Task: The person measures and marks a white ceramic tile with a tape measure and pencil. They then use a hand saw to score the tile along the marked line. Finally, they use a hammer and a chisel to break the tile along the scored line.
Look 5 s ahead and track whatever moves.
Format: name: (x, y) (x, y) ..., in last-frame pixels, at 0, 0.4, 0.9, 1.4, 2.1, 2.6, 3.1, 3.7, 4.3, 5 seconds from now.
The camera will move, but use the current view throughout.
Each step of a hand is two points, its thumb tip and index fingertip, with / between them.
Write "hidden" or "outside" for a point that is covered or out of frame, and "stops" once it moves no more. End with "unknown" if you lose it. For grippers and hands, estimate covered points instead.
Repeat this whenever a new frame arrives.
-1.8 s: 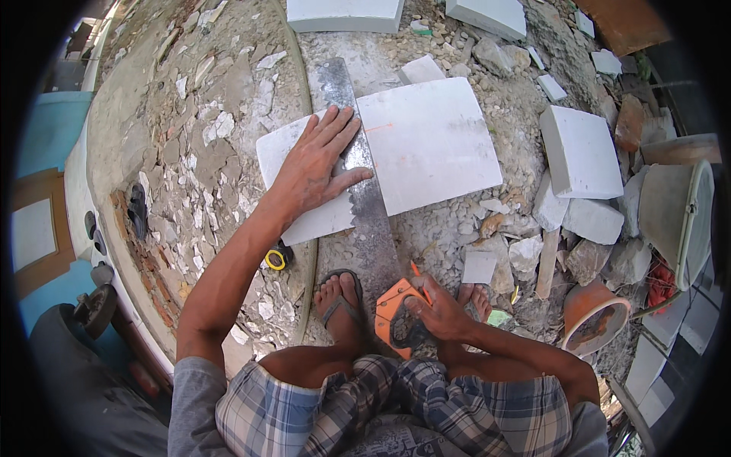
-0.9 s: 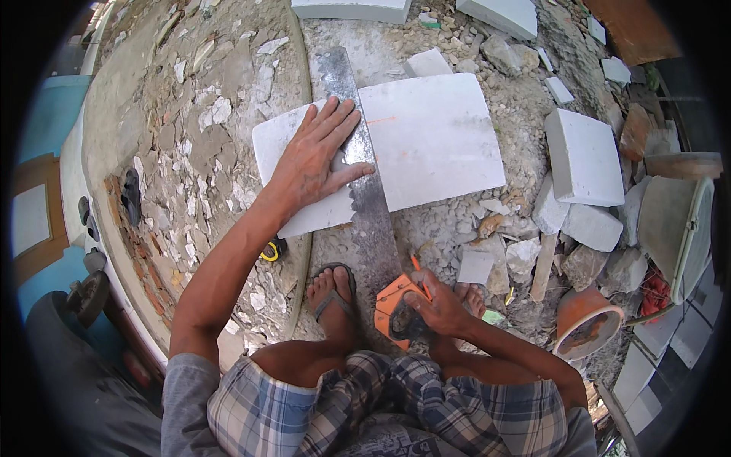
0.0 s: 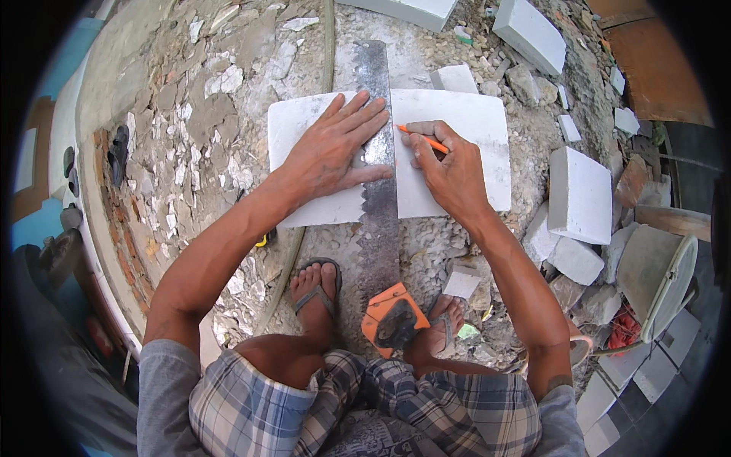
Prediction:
hand saw with orange handle: (381, 208) (382, 206) (380, 206) (377, 211) (392, 215) (395, 213) (391, 209) (401, 204) stops
orange pencil: (425, 139) (424, 137) (426, 170) (430, 305) (432, 306) (437, 305) (439, 304) (481, 207) (449, 138) (485, 230)
right hand: (413, 139)/(411, 133) (412, 140)/(410, 134) (415, 168)/(411, 167) (409, 316)/(412, 300) (410, 318)/(410, 298) (413, 317)/(412, 300) (416, 316)/(415, 301) (473, 204)/(471, 188) (438, 137)/(436, 130) (470, 236)/(463, 228)

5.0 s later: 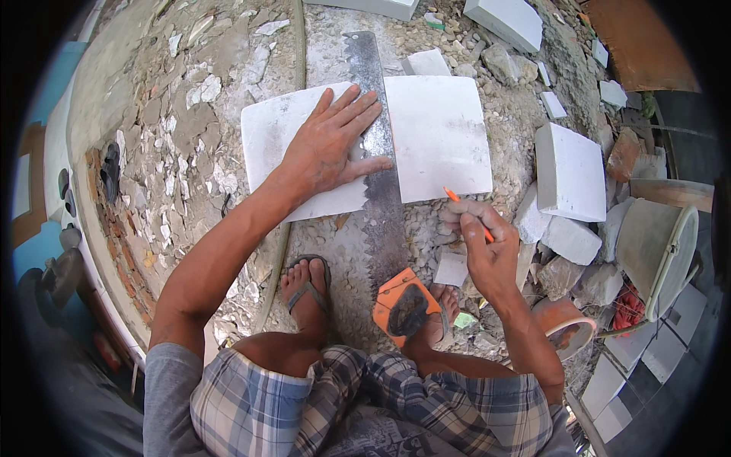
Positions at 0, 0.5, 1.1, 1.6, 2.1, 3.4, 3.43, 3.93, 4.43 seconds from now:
hand saw with orange handle: (383, 197) (499, 171) (505, 161) (400, 200) (429, 142) (408, 121) (405, 120) (371, 103) (379, 115)
orange pencil: (468, 214) (505, 277) (497, 266) (492, 257) (497, 242) (427, 155) (419, 154) (395, 155) (375, 138)
long white block with pencil marks: (394, 139) (394, 139) (355, 131) (371, 127) stops
left hand: (386, 164)/(374, 105) (258, 181)/(215, 147) (256, 138)/(264, 142) (232, 114)/(209, 101) (350, 197)/(341, 143) (351, 184)/(343, 141) stops
right hand: (451, 220)/(446, 212) (473, 273)/(475, 260) (465, 226)/(463, 216) (484, 292)/(485, 267) (485, 270)/(482, 246) (431, 160)/(427, 143) (420, 160)/(416, 142) (410, 171)/(400, 151) (398, 155)/(385, 139)

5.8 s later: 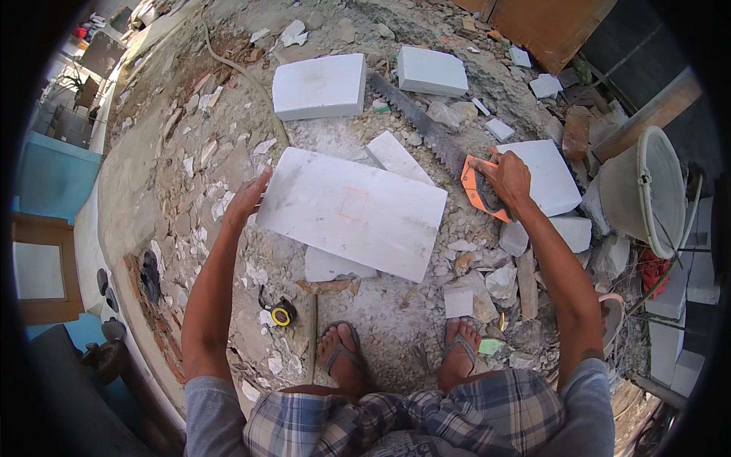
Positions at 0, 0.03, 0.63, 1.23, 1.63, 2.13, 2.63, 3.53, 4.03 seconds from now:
hand saw with orange handle: (445, 149) (443, 150) (401, 112) stops
orange pencil: (495, 152) (492, 157) (476, 140) (455, 119) (498, 188) (442, 117) (434, 138) (403, 247) (409, 227)
long white block with pencil marks: (352, 209) (352, 209) (348, 217) (362, 210) (383, 239) (342, 180) (363, 204) (362, 201) (364, 184)
left hand: (269, 170)/(266, 187) (272, 168)/(268, 185) (267, 169)/(275, 192) (306, 280)/(271, 242) (327, 309)/(302, 293) (278, 247)/(257, 228) (280, 219)/(294, 237) (318, 242)/(327, 260) (305, 248)/(305, 250)
right hand: (472, 164)/(499, 171) (470, 166)/(496, 168) (415, 202)/(418, 207) (452, 192)/(447, 134) (479, 239)/(484, 188) (421, 152)/(431, 119) (406, 140)/(430, 136) (388, 279)/(381, 253) (391, 260)/(391, 224)

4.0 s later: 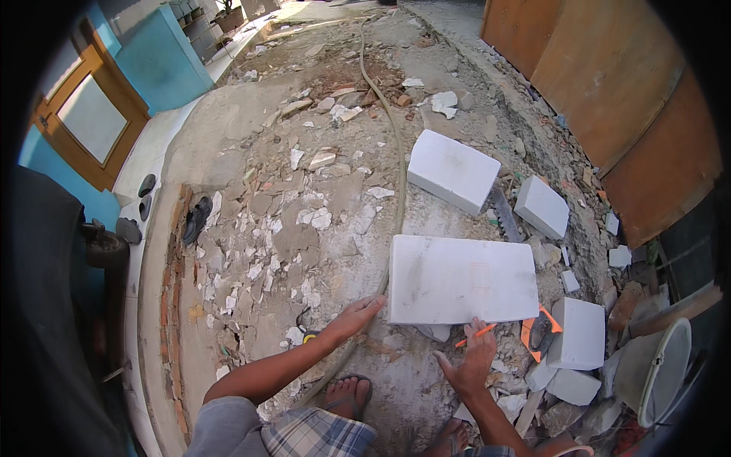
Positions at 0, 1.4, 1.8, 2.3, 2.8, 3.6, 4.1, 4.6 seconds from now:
orange pencil: (476, 335) (430, 340) (409, 337) (404, 328) (538, 231) (484, 161) (490, 179) (490, 179)
yellow and black tape measure: (311, 338) (342, 343) (345, 350) (384, 346) (514, 248) (469, 174) stops
left hand: (383, 305)/(373, 303) (337, 320)/(352, 334) (338, 319)/(364, 335) (352, 314)/(391, 326) (365, 401)/(367, 405) (362, 409)/(366, 422) (364, 407)/(366, 414) (363, 307)/(363, 298)
right hand: (446, 352)/(467, 326) (417, 346)/(433, 352) (398, 342)/(412, 343) (374, 359)/(405, 326) (496, 251)/(523, 241) (467, 157)/(491, 162) (512, 199)/(523, 195) (474, 443)/(470, 439)

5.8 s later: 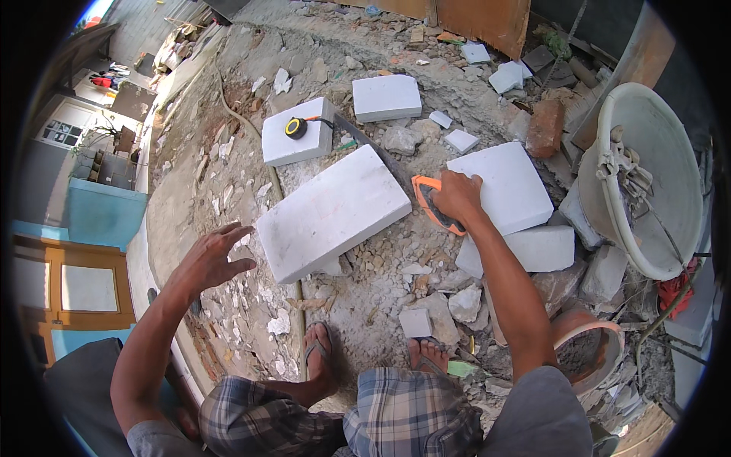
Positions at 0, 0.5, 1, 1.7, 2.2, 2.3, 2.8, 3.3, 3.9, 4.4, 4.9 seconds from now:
hand saw with orange handle: (400, 174) (418, 79) (449, 75) stops
long white block with pencil marks: (331, 211) (331, 211) (331, 216) (259, 172) (283, 228) (287, 227) (268, 201) (251, 221) (258, 219) (219, 227) (301, 197)
square white block: (505, 189) (505, 189) (505, 189) (505, 189) (505, 189) (505, 189) (485, 186) (482, 192) (399, 174) (372, 243) (372, 243)
left hand: (252, 266)/(249, 226) (248, 287)/(237, 265) (268, 239)/(287, 245) (191, 216)/(209, 212) (218, 255)/(234, 252) (221, 252)/(237, 249) (204, 216)/(222, 214) (198, 248)/(211, 247) (206, 245)/(220, 244) (175, 256)/(185, 257) (229, 207)/(251, 203)
right hand: (440, 193)/(441, 186) (473, 106)/(477, 102) (424, 121)/(447, 120) (293, 110)/(316, 121) (319, 195)/(350, 190) (324, 196)/(356, 188) (490, 158)/(522, 158) (498, 178)/(547, 185) (418, 160)/(454, 159) (352, 168)/(386, 153) (370, 145)/(397, 168)

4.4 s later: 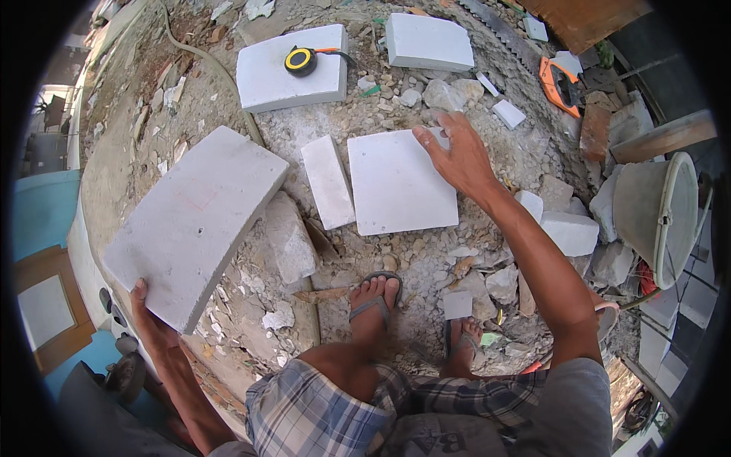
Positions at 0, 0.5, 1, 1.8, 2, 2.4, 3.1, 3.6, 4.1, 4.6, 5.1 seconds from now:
long white block with pencil marks: (194, 219) (349, 173) (424, 172) (429, 166) stops
chisel with red-orange handle: (533, 367) (533, 367) (533, 367) (533, 367) (533, 367) (536, 363) (506, 371) (530, 301) (470, 306) (433, 150) (346, 79)
hammer with wooden handle: hidden hidden hidden (549, 366) (549, 366) (549, 366) (549, 366) (564, 333) (535, 347) hidden hidden
left hand: (137, 281)/(146, 268) (230, 200)/(249, 179) (338, 150)/(321, 151) (324, 110)/(305, 72) (340, 83)/(333, 46) (463, 118)/(492, 85) (488, 355)/(505, 355) (507, 309)/(504, 278) (459, 318)/(435, 302) (443, 124)/(429, 117) (364, 47)/(354, 39)
right hand: (412, 134)/(438, 115) (459, 114)/(453, 136) (504, 150)/(507, 170) (496, 329)/(494, 330) (483, 361)/(484, 362) (520, 362)/(522, 367) (494, 358)/(479, 354) (551, 339)/(557, 345) (547, 348)/(546, 351) (458, 323)/(471, 323) (452, 324)/(478, 314)

